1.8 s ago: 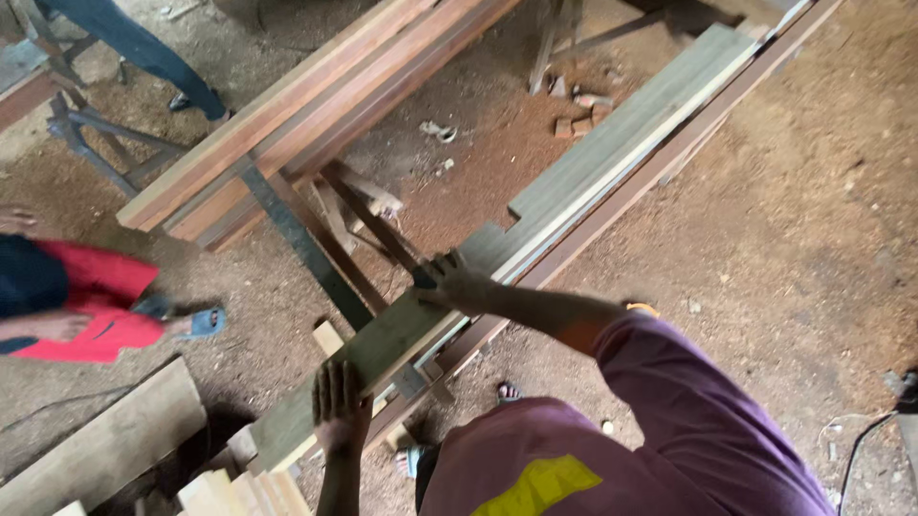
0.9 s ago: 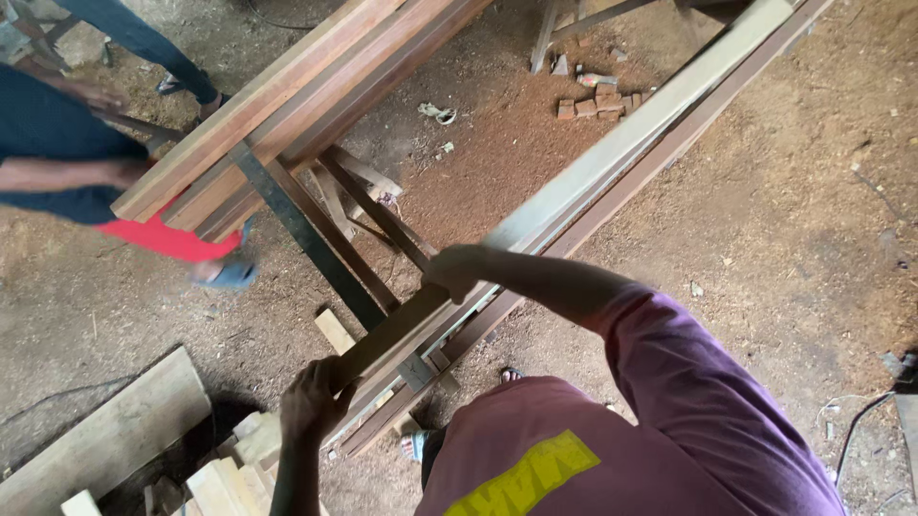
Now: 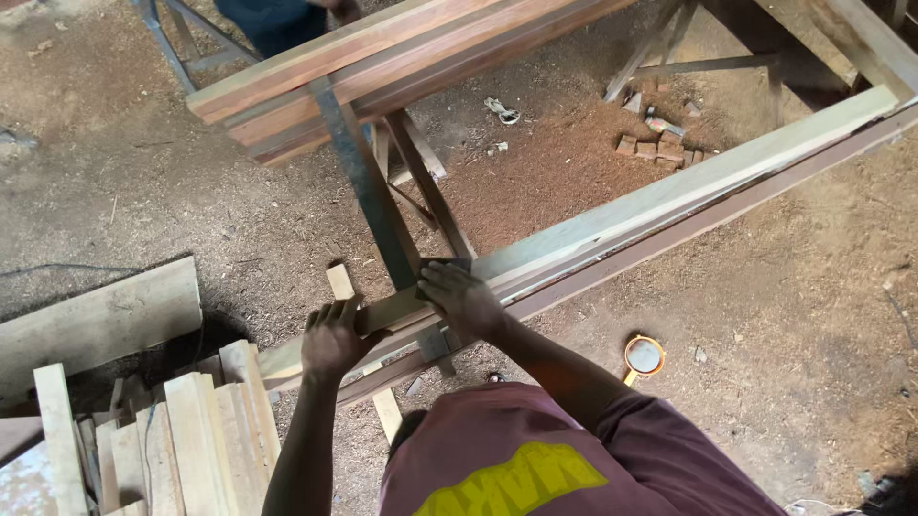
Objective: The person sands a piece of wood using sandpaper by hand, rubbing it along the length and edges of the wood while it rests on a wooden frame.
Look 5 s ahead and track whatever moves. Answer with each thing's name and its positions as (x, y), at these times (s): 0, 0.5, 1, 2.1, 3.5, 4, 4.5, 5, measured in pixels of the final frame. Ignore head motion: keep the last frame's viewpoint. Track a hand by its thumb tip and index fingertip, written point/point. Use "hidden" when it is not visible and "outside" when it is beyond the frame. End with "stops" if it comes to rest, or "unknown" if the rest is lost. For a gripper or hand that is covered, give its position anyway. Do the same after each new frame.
long pale notched wooden plank: (552, 244) (565, 232) (540, 244) (523, 251) (581, 253) (601, 242) (609, 243) (609, 246)
dark piece of sandpaper: (448, 269) (446, 266) (464, 256) (389, 298) (359, 338) (419, 308) (394, 326) (311, 363)
left hand: (388, 336)/(360, 296) (370, 333)/(335, 300) (363, 340)/(327, 305) (361, 339)/(321, 305) (376, 350)/(372, 330) (436, 337)/(446, 311) (392, 353)/(398, 324) (350, 367)/(336, 343)
right hand: (427, 306)/(420, 285) (446, 280)/(441, 252) (468, 263)/(470, 240) (404, 300)/(414, 276) (437, 304)/(444, 278) (445, 296)/(438, 286) (444, 298)/(445, 284) (448, 302)/(451, 291)

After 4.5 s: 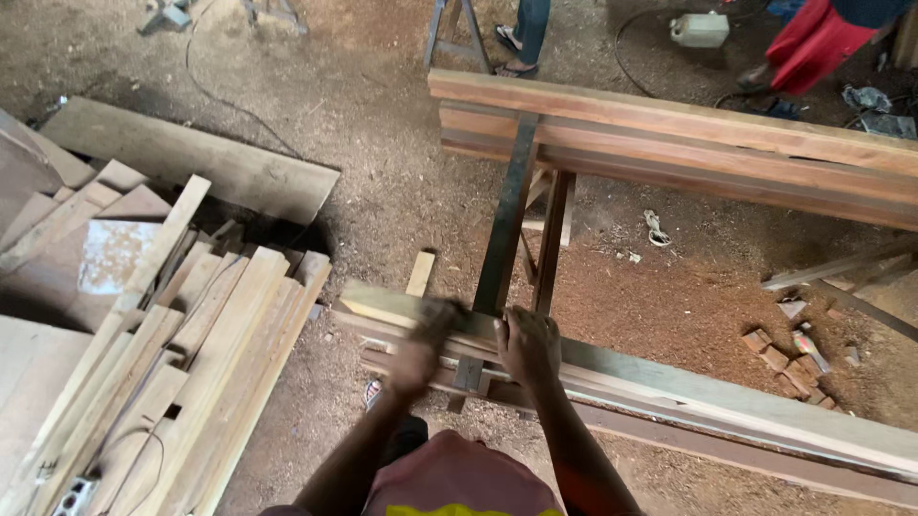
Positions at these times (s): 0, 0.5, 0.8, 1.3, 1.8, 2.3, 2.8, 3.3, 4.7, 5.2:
long pale notched wooden plank: (667, 386) (665, 387) (668, 387) (665, 394) (661, 388) (658, 386) (657, 389) (642, 362) (602, 369) (614, 379)
dark piece of sandpaper: (446, 314) (366, 292) (369, 290) (361, 295) (402, 315) (443, 323) (431, 311) (446, 300) (515, 321) (503, 307)
left hand: (429, 332)/(449, 314) (390, 317)/(392, 292) (393, 318)/(404, 293) (378, 310)/(380, 287) (409, 328)/(418, 305) (422, 331)/(435, 306) (427, 332)/(446, 306) (450, 322)/(460, 298) (409, 288)/(402, 289) (418, 310)/(413, 295)
right hand: (498, 323)/(506, 314) (499, 329)/(506, 323) (500, 329)/(509, 322) (503, 331)/(514, 324) (503, 332)/(516, 327) (504, 327)/(517, 322) (504, 324)/(516, 332) (500, 315)/(510, 319) (494, 317)/(516, 296) (486, 312)/(497, 304)

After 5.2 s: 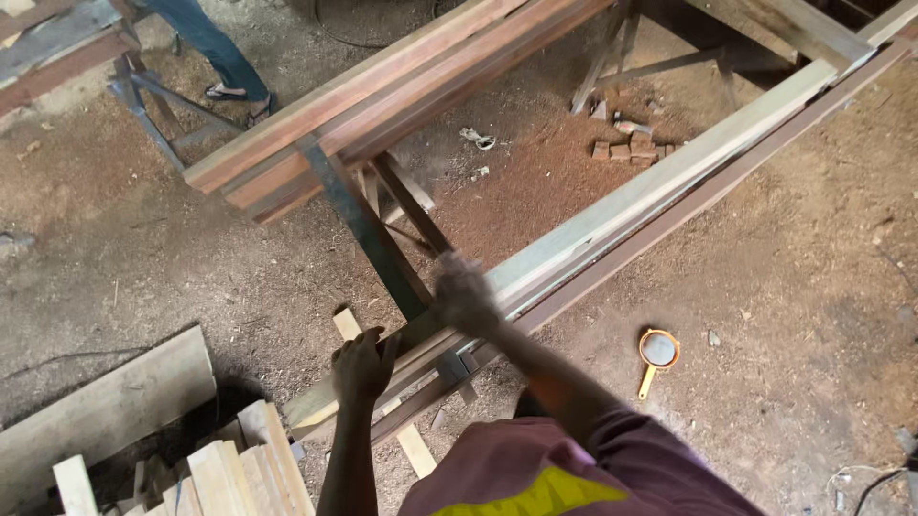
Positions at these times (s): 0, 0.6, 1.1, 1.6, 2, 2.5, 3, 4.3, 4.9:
long pale notched wooden plank: (567, 242) (500, 280) (489, 256) (498, 239) (496, 233) (501, 222) (501, 244) (482, 262) (497, 246)
dark piece of sandpaper: (452, 272) (564, 208) (574, 186) (552, 192) (511, 206) (532, 189) (576, 166) (637, 143) (582, 171)
left hand: (395, 334)/(380, 329) (425, 310)/(408, 298) (456, 252)/(439, 252) (469, 234)/(456, 234) (469, 229)/(459, 229) (484, 223)/(474, 222) (493, 220)/(478, 219) (549, 207)/(532, 209) (561, 196)/(540, 191)
right hand: (443, 288)/(446, 275) (542, 211)/(551, 181) (556, 192)/(563, 164) (536, 200)/(543, 176) (498, 218)/(499, 207) (526, 212)/(529, 195) (553, 173)/(560, 144) (622, 156)/(624, 142) (586, 172)/(581, 146)

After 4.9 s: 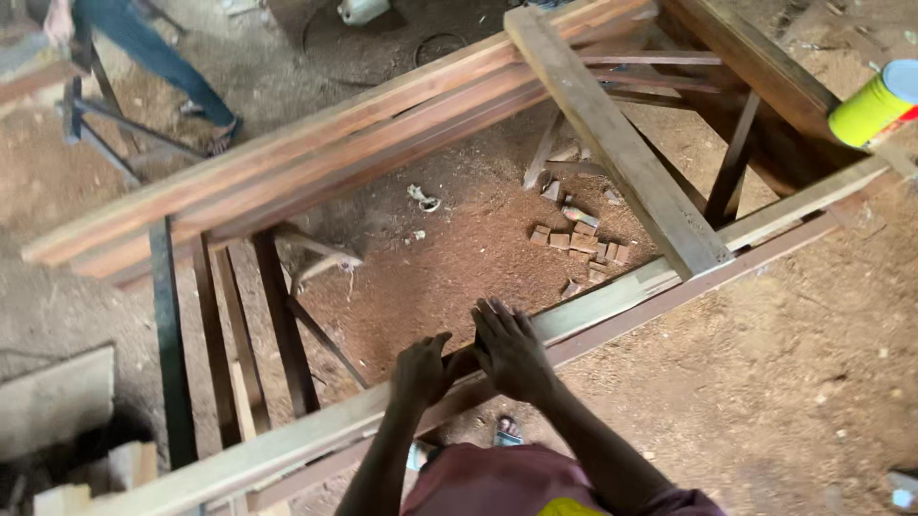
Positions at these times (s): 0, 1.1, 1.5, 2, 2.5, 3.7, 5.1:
long pale notched wooden plank: (382, 406) (389, 407) (389, 408) (390, 411) (376, 399) (347, 404) (322, 422)
dark piece of sandpaper: (491, 327) (513, 338) (575, 298) (565, 312) (552, 301) (505, 324) (514, 303)
left hand: (466, 350)/(450, 332) (500, 369)/(476, 320) (498, 367)/(478, 327) (499, 363)/(480, 325) (492, 354)/(477, 315) (386, 398)/(338, 380) (436, 403)/(408, 338)
right hand: (496, 328)/(494, 296) (510, 380)/(523, 316) (583, 325)/(559, 274) (561, 304)/(578, 268) (556, 347)/(556, 283) (497, 353)/(490, 320) (500, 326)/(517, 294)

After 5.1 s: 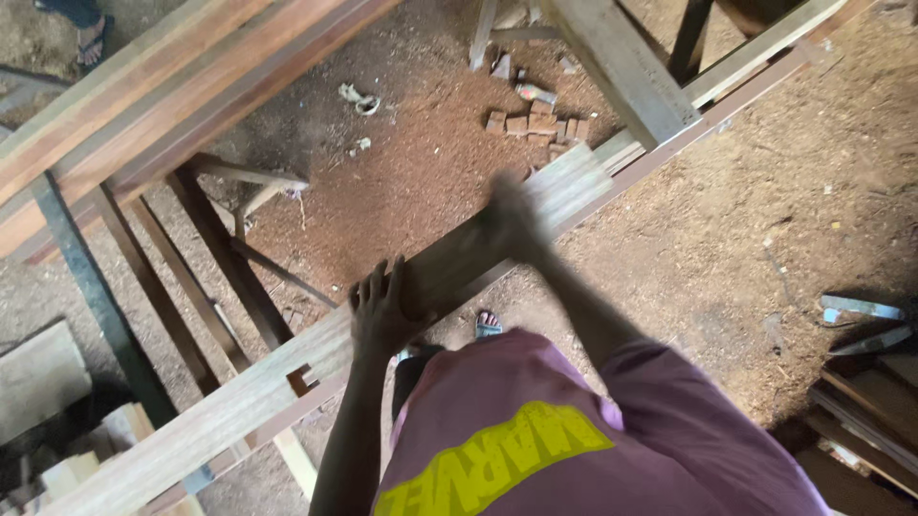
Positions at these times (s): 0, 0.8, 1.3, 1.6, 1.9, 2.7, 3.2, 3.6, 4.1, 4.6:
long pale notched wooden plank: (323, 351) (236, 479) (236, 479) (236, 479) (236, 479) (236, 479) (236, 479) (329, 405) (350, 373) (308, 373)
dark piece of sandpaper: (501, 204) (488, 231) (467, 280) (439, 284) (433, 298) (410, 325) (493, 230) (480, 276) (527, 227) (501, 246)
left hand: (436, 315)/(396, 255) outside/(539, 467) outside outside outside outside outside/(587, 510) (481, 334)/(427, 274) (502, 304)/(466, 254) (484, 295)/(452, 243)
right hand: (489, 230)/(503, 193) (476, 257)/(476, 202) (460, 305)/(453, 245) (453, 328)/(441, 275) (443, 336)/(425, 275) (406, 351)/(381, 292) (472, 248)/(478, 202) (476, 301)/(467, 259) (502, 265)/(505, 211) (495, 271)/(497, 218)

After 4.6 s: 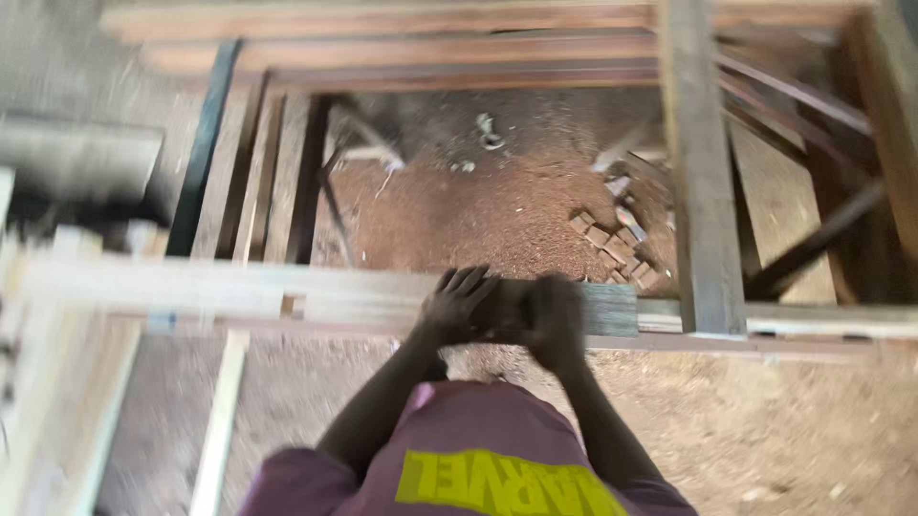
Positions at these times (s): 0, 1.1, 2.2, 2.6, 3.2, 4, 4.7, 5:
dark piece of sandpaper: (536, 304) (523, 321) (533, 309) (508, 306) (590, 301) (618, 292) (566, 315) (549, 319)
right hand: (518, 321)/(548, 279) (522, 334)/(543, 288) (538, 327)/(549, 292) (519, 324)/(524, 291) (552, 315)/(582, 282) (589, 306)/(627, 281) (555, 335)/(591, 291) (535, 341)/(570, 292)

